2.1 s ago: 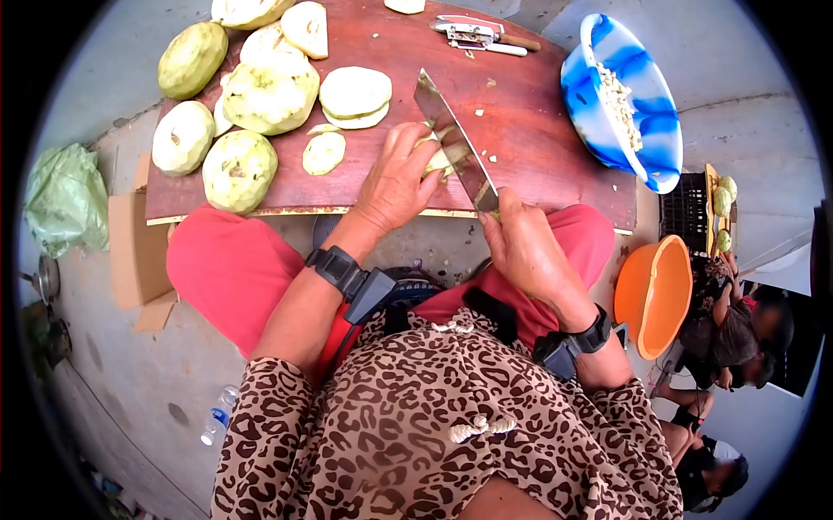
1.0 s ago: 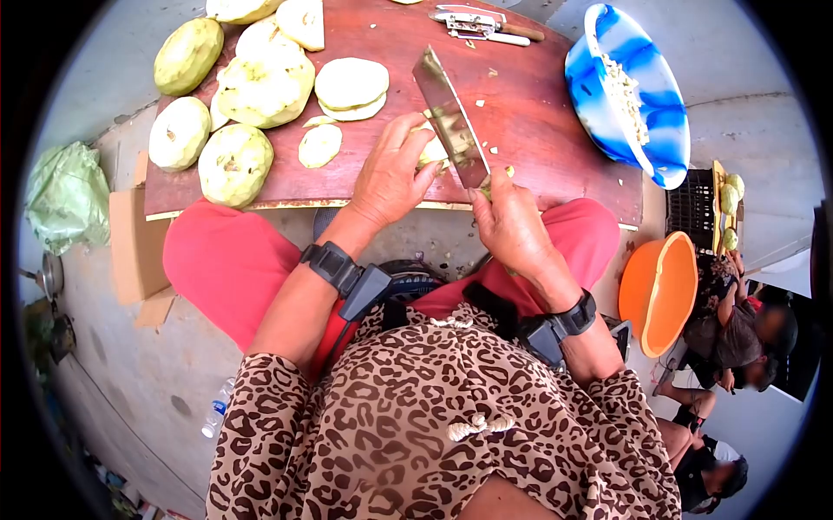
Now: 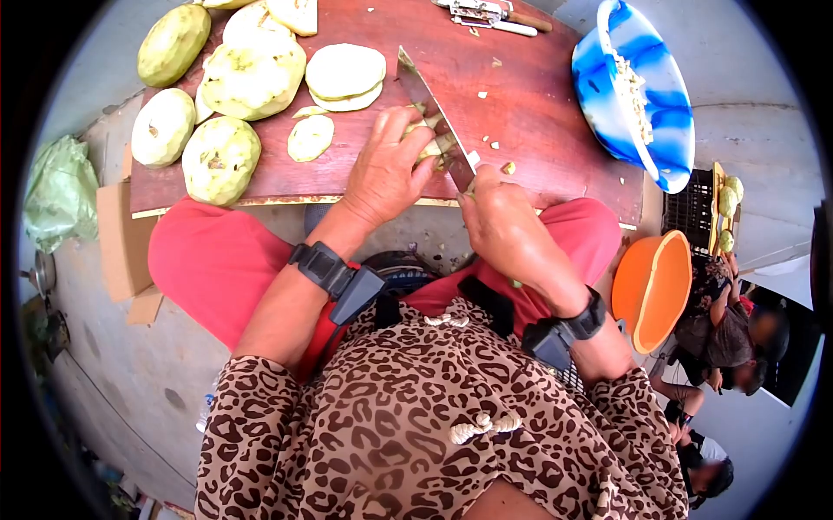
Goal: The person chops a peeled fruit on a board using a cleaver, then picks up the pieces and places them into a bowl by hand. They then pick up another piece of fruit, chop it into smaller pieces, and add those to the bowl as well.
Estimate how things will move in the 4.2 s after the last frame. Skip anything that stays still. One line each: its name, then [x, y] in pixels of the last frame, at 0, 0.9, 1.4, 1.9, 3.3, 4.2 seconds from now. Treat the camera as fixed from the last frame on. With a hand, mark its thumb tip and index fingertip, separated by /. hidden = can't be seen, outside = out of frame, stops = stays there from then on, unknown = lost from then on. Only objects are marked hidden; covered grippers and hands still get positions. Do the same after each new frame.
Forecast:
cleaver with green handle: [445, 133] [453, 129] [447, 137] [437, 133] [443, 141] [428, 138]
diced pale fruit pieces: [427, 140] [427, 144] [426, 145] [427, 143] [429, 147] [447, 140]
left hand: [432, 160]/[429, 137] [425, 165]/[425, 131] [420, 165]/[421, 135] [423, 164]/[423, 141] [417, 170]/[415, 136] [412, 166]/[413, 139]
right hand: [465, 197]/[483, 194] [472, 194]/[487, 184] [473, 210]/[491, 200] [459, 199]/[475, 196] [465, 213]/[482, 203] [444, 204]/[461, 198]

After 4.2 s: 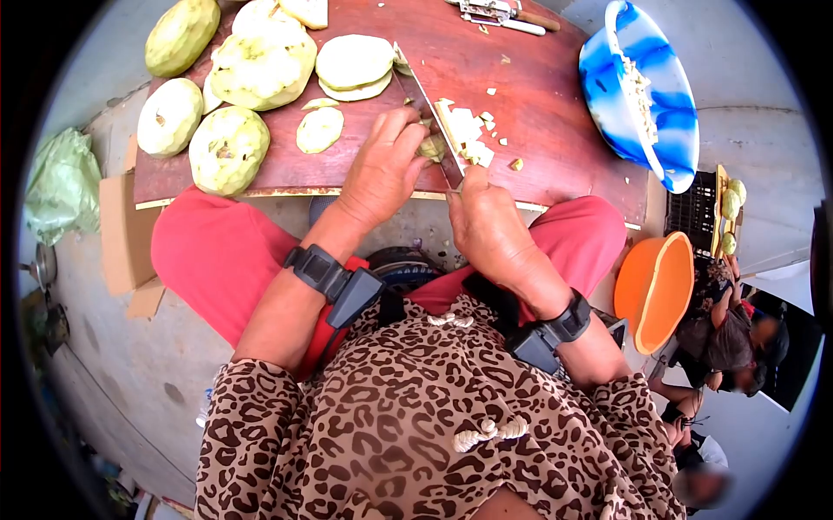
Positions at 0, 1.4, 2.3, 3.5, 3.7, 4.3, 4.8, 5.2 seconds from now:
cleaver with green handle: [439, 133] [457, 129] [445, 132] [487, 120] [497, 114] [480, 110] [488, 122] [505, 130]
diced pale fruit pieces: [457, 135] [437, 141] [458, 134] [452, 131] [494, 187] stops
left hand: [421, 160]/[424, 133] [425, 154]/[421, 129] [426, 153]/[423, 130] [432, 127]/[431, 105] [432, 103]/[430, 104] [397, 61]/[482, 75] [416, 51]/[470, 56] [420, 58]/[454, 62]
right hand: [453, 198]/[471, 192] [478, 202]/[495, 197] [471, 201]/[489, 193] [498, 167]/[491, 166] [514, 153]/[501, 160] [507, 158]/[482, 161] [517, 174]/[500, 173] [528, 182]/[511, 179]

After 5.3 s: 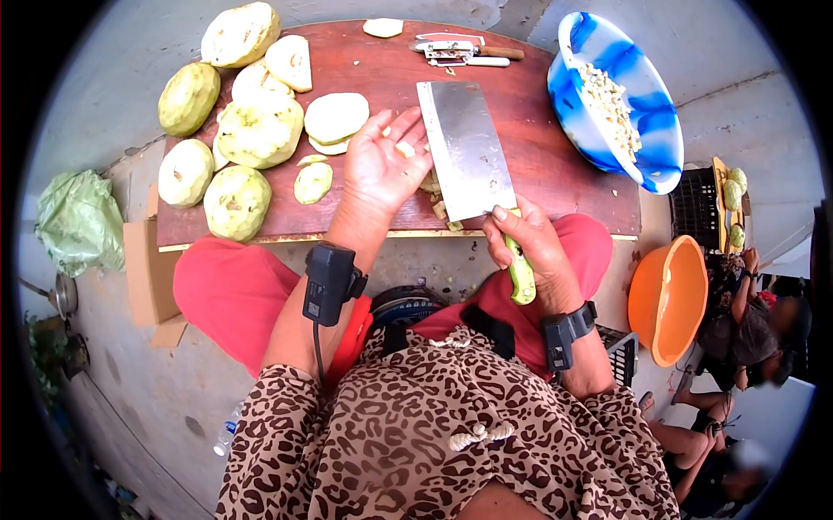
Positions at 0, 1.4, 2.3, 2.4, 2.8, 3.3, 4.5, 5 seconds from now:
cleaver with green handle: [470, 164] [513, 231] [452, 186] [455, 183] [520, 148] [657, 130] [530, 138] [509, 160]
diced pale fruit pieces: [436, 198] [438, 172] [449, 153] [453, 150] [531, 111] [670, 96] hidden hidden
left hand: [387, 110]/[419, 108] [461, 228]/[457, 166] [469, 177]/[455, 141] [472, 171]/[459, 137] [537, 138]/[529, 98] [666, 117]/[665, 90] [457, 167]/[456, 134] [448, 157]/[419, 115]
right hand: [496, 208]/[485, 208] [496, 268]/[500, 267] [437, 228]/[440, 220] [442, 226]/[444, 217] [499, 195]/[500, 187] [633, 154]/[635, 150] [526, 203]/[526, 197] [504, 203]/[506, 201]

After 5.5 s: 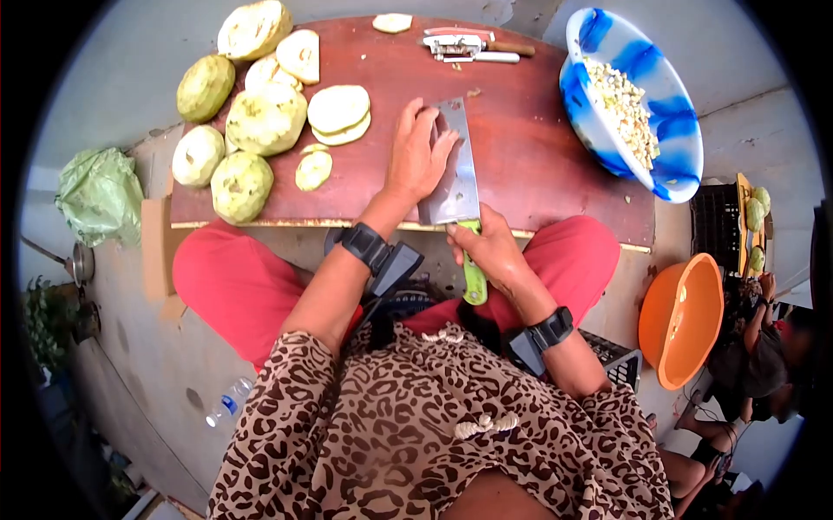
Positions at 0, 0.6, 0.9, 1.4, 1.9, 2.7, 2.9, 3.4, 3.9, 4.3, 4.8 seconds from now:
cleaver with green handle: [452, 178] [487, 178] [573, 159] [695, 144] [601, 114] [543, 139] [616, 128] [688, 189] [525, 109] [424, 152] [399, 170]
left hand: [452, 133]/[435, 111] [507, 104]/[492, 74] [572, 26]/outside [439, 115]/[438, 108] [459, 168]/[459, 167] [545, 142]/[496, 27] [620, 119]/[576, 5] [622, 70]/[602, 70] [523, 202]/[518, 207] [433, 225]/[441, 193] [383, 221]/[402, 167]
right hand: [448, 230]/[449, 220] [485, 214]/[485, 205] [597, 194]/[594, 197] [686, 183]/[696, 189] [608, 170]/[606, 166] [543, 212]/[541, 197] [607, 203]/[604, 188] [669, 234]/[666, 228] [545, 135]/[522, 124] [465, 195]/[437, 219] [470, 288]/[476, 279]

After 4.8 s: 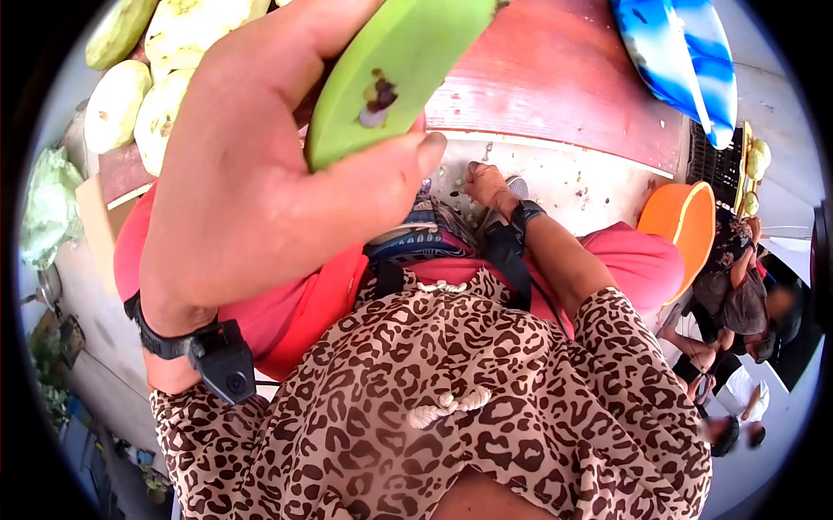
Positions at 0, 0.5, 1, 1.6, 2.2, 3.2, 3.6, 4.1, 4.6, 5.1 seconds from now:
cleaver with green handle: [410, 52] [449, 77] [486, 118] [489, 126] [478, 118] [645, 17] outside outside outside outside
left hand: [383, 147]/[414, 47] [391, 174]/[396, 61] [402, 211]/[423, 81] [423, 214]/[430, 88] [415, 207]/[421, 78] [483, 220]/[488, 164] [496, 166]/[473, 124] [448, 75]/[421, 41] [399, 57]/[378, 34] [458, 142]/[440, 113]
right hand: [461, 192]/[468, 182] [457, 186]/[463, 177] [491, 200]/[485, 199] [474, 211]/[466, 205] [498, 159]/[502, 160] [472, 202]/[464, 189] [455, 186]/[425, 180] [402, 224]/[392, 221] unknown

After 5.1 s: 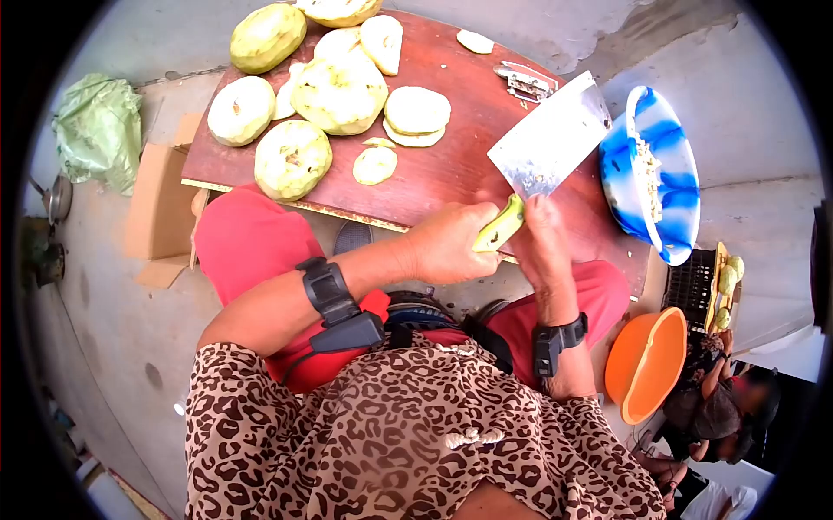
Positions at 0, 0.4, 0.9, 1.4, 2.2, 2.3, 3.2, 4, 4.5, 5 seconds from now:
cleaver with green handle: [544, 151] [531, 171] [521, 174] [521, 177] [539, 194] [535, 198] [521, 206] [517, 190] [517, 204] [507, 193]
round peeled fruit slice: [416, 109] [416, 109] [428, 108] [432, 104] [504, 198] stops
left hand: [496, 256]/[487, 235] [451, 229]/[438, 213] [406, 135]/[424, 82] [407, 127]/[426, 85] [492, 224]/[496, 181] [490, 222]/[494, 179] [489, 216]/[505, 198] stops
right hand: [533, 192]/[505, 175] [512, 201]/[496, 204] [500, 209]/[488, 220] [501, 209]/[487, 211] [538, 237]/[541, 238] [534, 242]/[543, 245] [529, 263]/[545, 269] [519, 246]/[533, 250] [530, 262]/[544, 265] [513, 248]/[527, 251]

